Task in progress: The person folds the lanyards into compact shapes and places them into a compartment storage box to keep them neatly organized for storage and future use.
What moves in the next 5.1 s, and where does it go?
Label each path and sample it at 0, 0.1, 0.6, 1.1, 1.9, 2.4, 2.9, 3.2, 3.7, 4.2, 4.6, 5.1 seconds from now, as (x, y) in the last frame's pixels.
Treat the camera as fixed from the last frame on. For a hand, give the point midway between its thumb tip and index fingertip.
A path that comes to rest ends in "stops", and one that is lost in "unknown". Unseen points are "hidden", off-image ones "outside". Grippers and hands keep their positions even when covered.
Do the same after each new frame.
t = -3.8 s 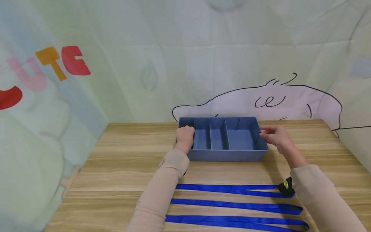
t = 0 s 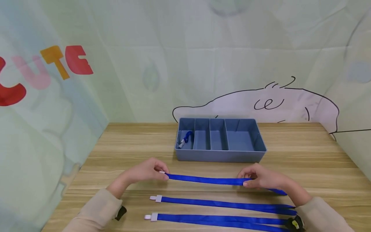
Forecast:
blue lanyard with white clip: (225, 181) (224, 179) (222, 175) (220, 173) (219, 170) (218, 169) (223, 165) (221, 161) (221, 159) (223, 160) (221, 162) (222, 164)
left hand: (162, 177) (161, 175) (154, 173) (151, 170) (150, 165) (146, 164) (147, 165) (148, 166) (150, 165) (151, 166) (149, 166) (152, 167)
right hand: (232, 181) (234, 180) (248, 176) (257, 176) (270, 174) (278, 172) (290, 163) (283, 159) (281, 156) (285, 155) (277, 156) (278, 163)

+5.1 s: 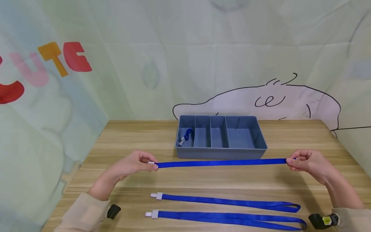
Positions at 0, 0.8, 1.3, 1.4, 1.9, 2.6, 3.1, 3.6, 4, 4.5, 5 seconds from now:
blue lanyard with white clip: (223, 162) (228, 161) (228, 164) (228, 165) (222, 168) (212, 168) (212, 165) (209, 161) (211, 164) (213, 165) (216, 163)
left hand: (152, 165) (157, 162) (166, 158) (169, 158) (181, 156) (198, 158) (205, 155) (204, 152) (203, 150) (203, 150) (199, 151)
right hand: (279, 161) (289, 151) (285, 146) (281, 145) (259, 142) (222, 151) (211, 152) (209, 153) (206, 156) (209, 152) (215, 162)

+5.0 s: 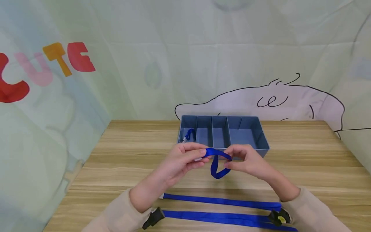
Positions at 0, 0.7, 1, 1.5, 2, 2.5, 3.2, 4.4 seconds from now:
blue lanyard with white clip: (218, 162) (231, 164) (235, 163) (229, 158) (223, 157) (221, 161) stops
left hand: (200, 150) (188, 161) (192, 165) (189, 164) (186, 163) (188, 165) (191, 165) (207, 161)
right hand: (217, 161) (264, 167) (269, 161) (259, 151) (250, 149) (244, 154) (241, 155) (228, 155)

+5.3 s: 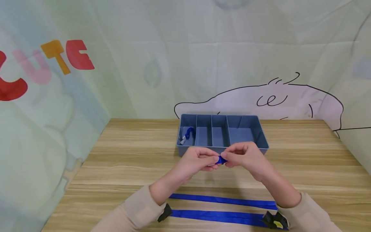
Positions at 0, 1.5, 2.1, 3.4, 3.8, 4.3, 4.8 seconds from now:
left hand: (212, 157) (210, 157) (203, 153) (205, 160) (203, 160) stops
right hand: (215, 154) (212, 156) (219, 159) (230, 158) (230, 159) (227, 160) (226, 152)

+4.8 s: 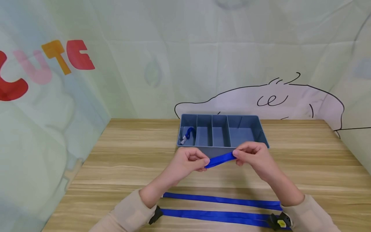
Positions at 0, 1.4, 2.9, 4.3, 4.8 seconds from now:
left hand: (202, 160) (204, 161) (211, 159) (213, 159) (209, 161)
right hand: (227, 152) (224, 156) (216, 156) (214, 156) (214, 160)

